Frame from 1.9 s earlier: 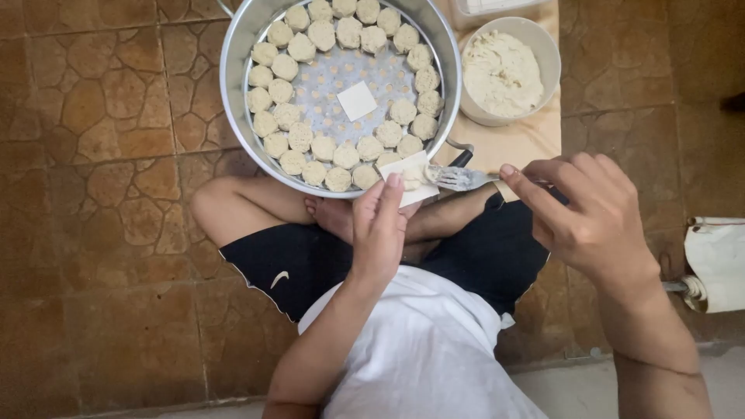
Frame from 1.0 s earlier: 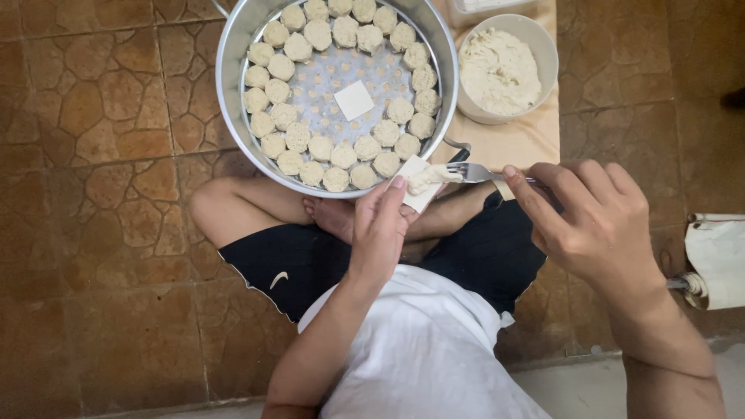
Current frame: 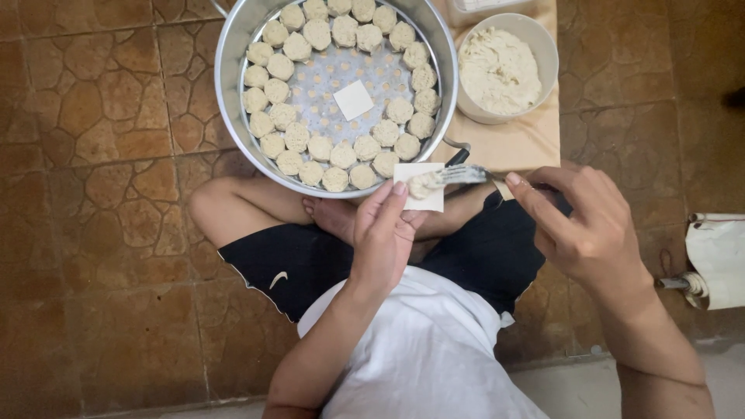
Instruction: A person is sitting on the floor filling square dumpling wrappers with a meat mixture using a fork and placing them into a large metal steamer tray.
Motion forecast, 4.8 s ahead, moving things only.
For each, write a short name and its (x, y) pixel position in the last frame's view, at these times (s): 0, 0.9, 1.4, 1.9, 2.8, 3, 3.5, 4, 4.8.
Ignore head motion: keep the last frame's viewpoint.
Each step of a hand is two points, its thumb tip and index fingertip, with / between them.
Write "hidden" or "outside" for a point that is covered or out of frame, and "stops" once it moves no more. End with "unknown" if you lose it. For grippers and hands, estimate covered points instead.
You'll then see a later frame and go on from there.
metal fork: (489, 176) (486, 194) (499, 181) (495, 172) (495, 197) (497, 192) (501, 180) (542, 170) (535, 70)
square dumpling wrapper with filling: (419, 186) (414, 182) (418, 183) (427, 183) (422, 183) (419, 181) (422, 181) (409, 167) (415, 117)
left hand: (402, 185)/(419, 173) (403, 179)/(426, 165) (405, 187)/(422, 165) (415, 181)/(437, 164) (411, 182)/(433, 162) (404, 178)/(426, 159) (406, 178)/(431, 160) (392, 163)/(419, 147) (407, 110)/(428, 109)
right hand: (550, 183)/(510, 177) (545, 182)/(507, 181) (547, 188)/(509, 181) (540, 182)/(521, 179) (544, 188)/(523, 187) (556, 188)/(514, 187) (561, 191)/(525, 181) (578, 169)/(567, 173) (573, 81)/(558, 93)

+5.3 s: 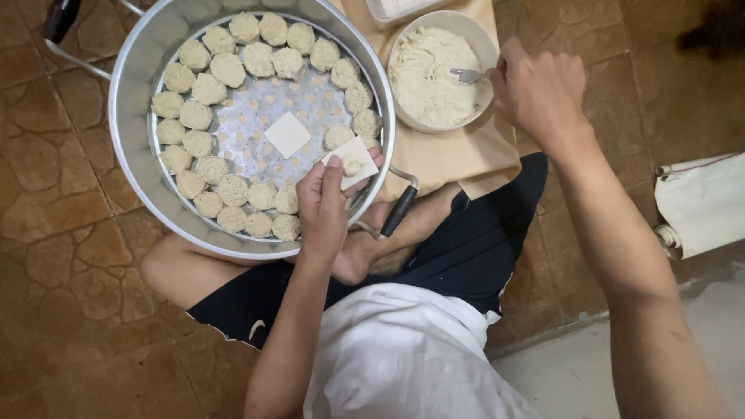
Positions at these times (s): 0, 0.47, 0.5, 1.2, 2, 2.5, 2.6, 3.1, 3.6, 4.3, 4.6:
metal fork: (481, 76) (482, 76) (482, 76) (476, 75) (452, 170) (423, 203) (423, 203) (422, 215) (414, 225) (427, 236) (428, 243)
square dumpling wrapper with filling: (350, 163) (351, 164) (351, 164) (347, 162) (357, 185) (352, 228) (351, 230) (350, 226) (357, 241) (346, 242) (349, 239)
left hand: (339, 158)/(366, 150) (340, 158)/(366, 149) (340, 158)/(366, 149) (333, 158)/(363, 146) (343, 185)/(366, 177) (335, 226)/(363, 217) (332, 226)/(360, 233) (331, 234)/(354, 210) (333, 239)/(374, 213) (321, 243)/(350, 205) (336, 241)/(363, 206)
right hand: (499, 66)/(514, 67) (492, 71)/(508, 67) (492, 70)/(508, 67) (486, 71)/(497, 72) (466, 165)/(478, 169) (447, 188)/(467, 196) (443, 184)/(471, 195) (424, 201)/(485, 238) (450, 213)/(457, 232) (478, 214)/(460, 217) (469, 219)/(458, 230)

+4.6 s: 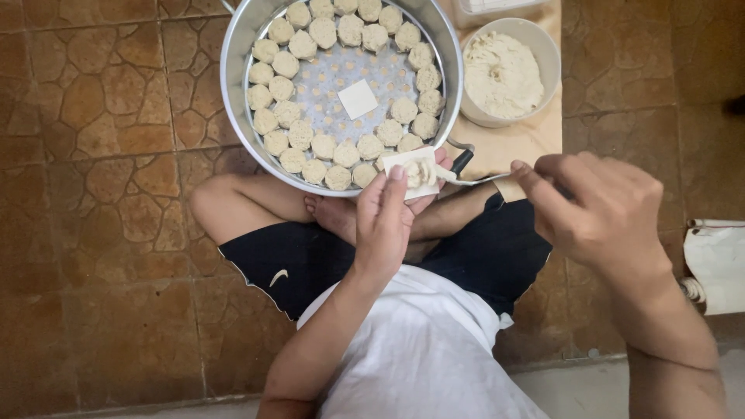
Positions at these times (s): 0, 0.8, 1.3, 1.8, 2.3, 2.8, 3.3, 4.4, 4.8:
metal fork: (489, 179) (495, 171) (495, 167) (498, 172) (499, 185) (504, 173) (509, 171) (503, 179) (497, 190)
square dumpling wrapper with filling: (411, 173) (413, 177) (423, 175) (415, 175) (419, 177) (422, 180) (429, 176) (419, 178) (423, 178)
left hand: (402, 169)/(429, 149) (396, 170)/(417, 147) (404, 171)/(427, 157) (393, 173)/(417, 156) (405, 169)/(439, 155) (411, 183)/(432, 155) (404, 178)/(433, 157) (401, 170)/(426, 150) (413, 172)/(440, 151)
right hand: (533, 159)/(520, 170) (530, 168)/(505, 162) (533, 170)/(525, 173) (566, 175)/(529, 168) (544, 177)/(527, 179) (558, 172)/(525, 173) (558, 172)/(532, 170) (555, 179)/(532, 181) (537, 183)/(525, 184)

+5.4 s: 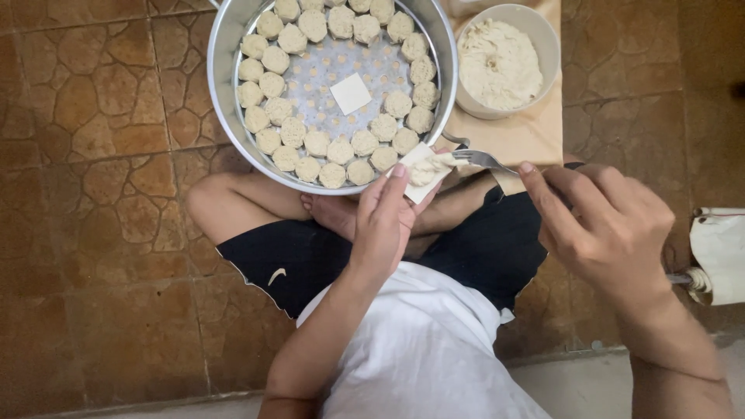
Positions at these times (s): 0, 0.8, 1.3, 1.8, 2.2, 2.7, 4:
metal fork: (501, 166) (494, 165) (498, 176) (492, 188) (495, 186) (504, 171) (497, 174)
left hand: (403, 168)/(423, 149) (409, 166)/(436, 148) (395, 168)/(420, 147) (400, 169)/(427, 146) (410, 168)/(440, 152) (418, 176)/(439, 152) (405, 169)/(433, 152)
right hand: (547, 168)/(514, 160) (556, 181)/(522, 170) (560, 187)/(519, 175) (547, 182)/(520, 181) (563, 176)/(513, 179) (551, 170)/(527, 166) (559, 181)/(520, 171)

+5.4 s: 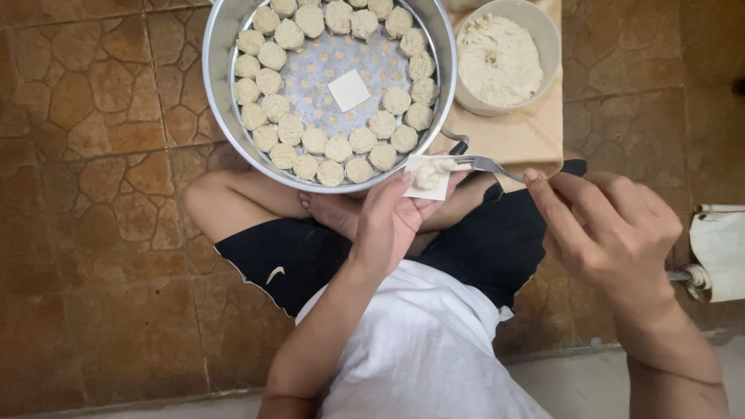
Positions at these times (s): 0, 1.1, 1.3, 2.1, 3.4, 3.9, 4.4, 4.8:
metal fork: (503, 171) (495, 183) (494, 187) (502, 171) (499, 186) (499, 193) (501, 179) (496, 174)
left hand: (412, 174)/(444, 153) (402, 173)/(425, 147) (408, 177)/(434, 156) (409, 174)/(426, 155) (400, 167)/(425, 146) (404, 171)/(430, 151) (406, 179)/(434, 155) (399, 169)/(430, 150)
right hand: (560, 180)/(526, 170) (555, 192)/(526, 183) (552, 185)/(523, 176) (549, 176)/(523, 173) (552, 196)/(526, 187) (550, 192)/(523, 190) (559, 188)/(525, 181) (547, 188)/(529, 189)

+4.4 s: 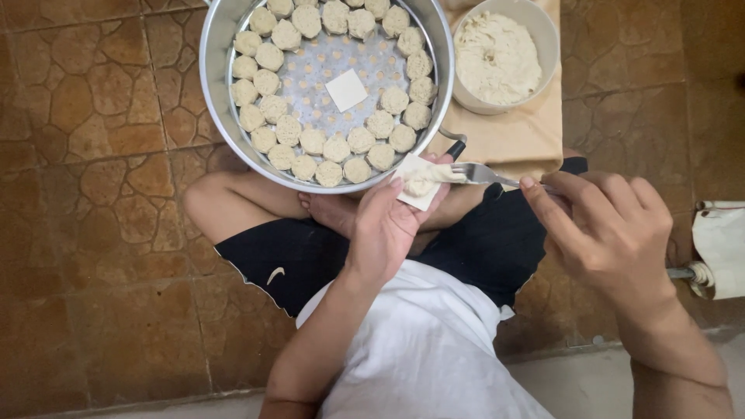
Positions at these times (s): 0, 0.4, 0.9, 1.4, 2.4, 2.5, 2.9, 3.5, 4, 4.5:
metal fork: (498, 178) (493, 173) (495, 193) (538, 167) (531, 54) (520, 51) (528, 63) (528, 62) (528, 58) (536, 57)
square dumpling wrapper with filling: (418, 182) (415, 177) (411, 173) (412, 165) (405, 119) (407, 120) (408, 115) stops
left hand: (403, 179)/(431, 155) (396, 169)/(427, 149) (390, 166)/(420, 142) (389, 155)/(419, 132) (391, 110)/(412, 96) (394, 112)/(414, 98) (398, 107)/(417, 97) (397, 106)/(416, 94) stops
right hand: (556, 187)/(522, 180) (544, 186)/(526, 187) (547, 200)/(524, 196) (590, 173)/(569, 178) (566, 70)/(556, 78) (523, 43)/(545, 75) (545, 53)/(559, 54) (544, 56)/(557, 58) (544, 52)/(555, 57) (551, 50)/(558, 63)

